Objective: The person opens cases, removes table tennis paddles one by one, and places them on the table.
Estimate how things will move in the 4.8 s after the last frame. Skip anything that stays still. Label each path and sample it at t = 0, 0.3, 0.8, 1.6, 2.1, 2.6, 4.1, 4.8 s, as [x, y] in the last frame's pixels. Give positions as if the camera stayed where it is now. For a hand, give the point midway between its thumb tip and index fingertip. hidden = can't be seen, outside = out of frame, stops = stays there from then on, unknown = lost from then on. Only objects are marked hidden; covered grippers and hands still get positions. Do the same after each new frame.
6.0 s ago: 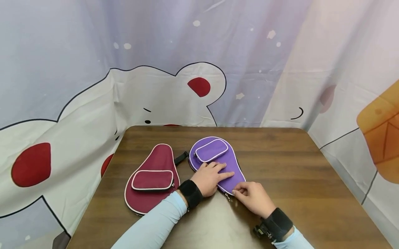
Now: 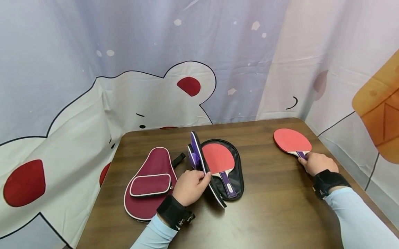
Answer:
red paddle with purple handle: [219, 163] [219, 163] [219, 163] [219, 163] [219, 163] [217, 162] [226, 153] [251, 141]
right hand: [307, 162] [309, 163] [310, 164] [301, 160] [253, 170] [228, 184] [238, 174] [259, 160]

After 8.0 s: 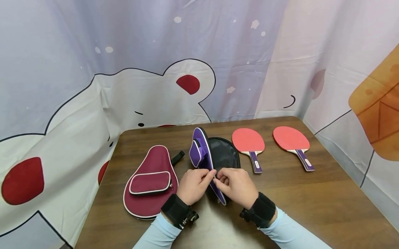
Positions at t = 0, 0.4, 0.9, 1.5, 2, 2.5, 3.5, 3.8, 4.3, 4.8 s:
purple paddle case: [211, 163] [213, 161] [218, 163] [218, 165] [218, 165] [218, 165] [218, 165] [218, 165] [218, 165] [211, 151]
maroon paddle case: [151, 183] [151, 183] [151, 183] [151, 183] [151, 183] [153, 183] [155, 180] [165, 178] [215, 181] [236, 176]
left hand: [212, 179] [209, 180] [209, 180] [197, 178] [159, 174] [154, 179] [152, 180] [163, 179] [213, 183] [217, 163]
right hand: [218, 182] [226, 178] [236, 172] [238, 175] [239, 171] [240, 169] [233, 166] [216, 170] [222, 184] [249, 177]

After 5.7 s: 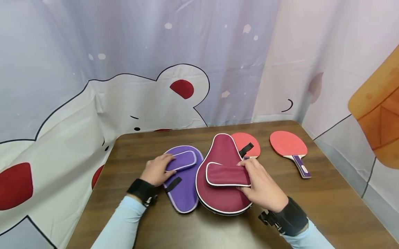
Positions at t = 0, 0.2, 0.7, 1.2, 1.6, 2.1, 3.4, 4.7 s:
purple paddle case: [183, 176] [156, 182] [137, 185] [131, 180] stops
maroon paddle case: [224, 176] [219, 175] [201, 168] [201, 166] [200, 167] [198, 166] [198, 168] [197, 169]
left hand: [176, 165] [149, 172] [137, 170] [193, 167] [192, 169] [190, 168] [190, 169] [186, 174]
right hand: [240, 177] [233, 175] [214, 168] [223, 177] [227, 185] [227, 178] [230, 181] [233, 177]

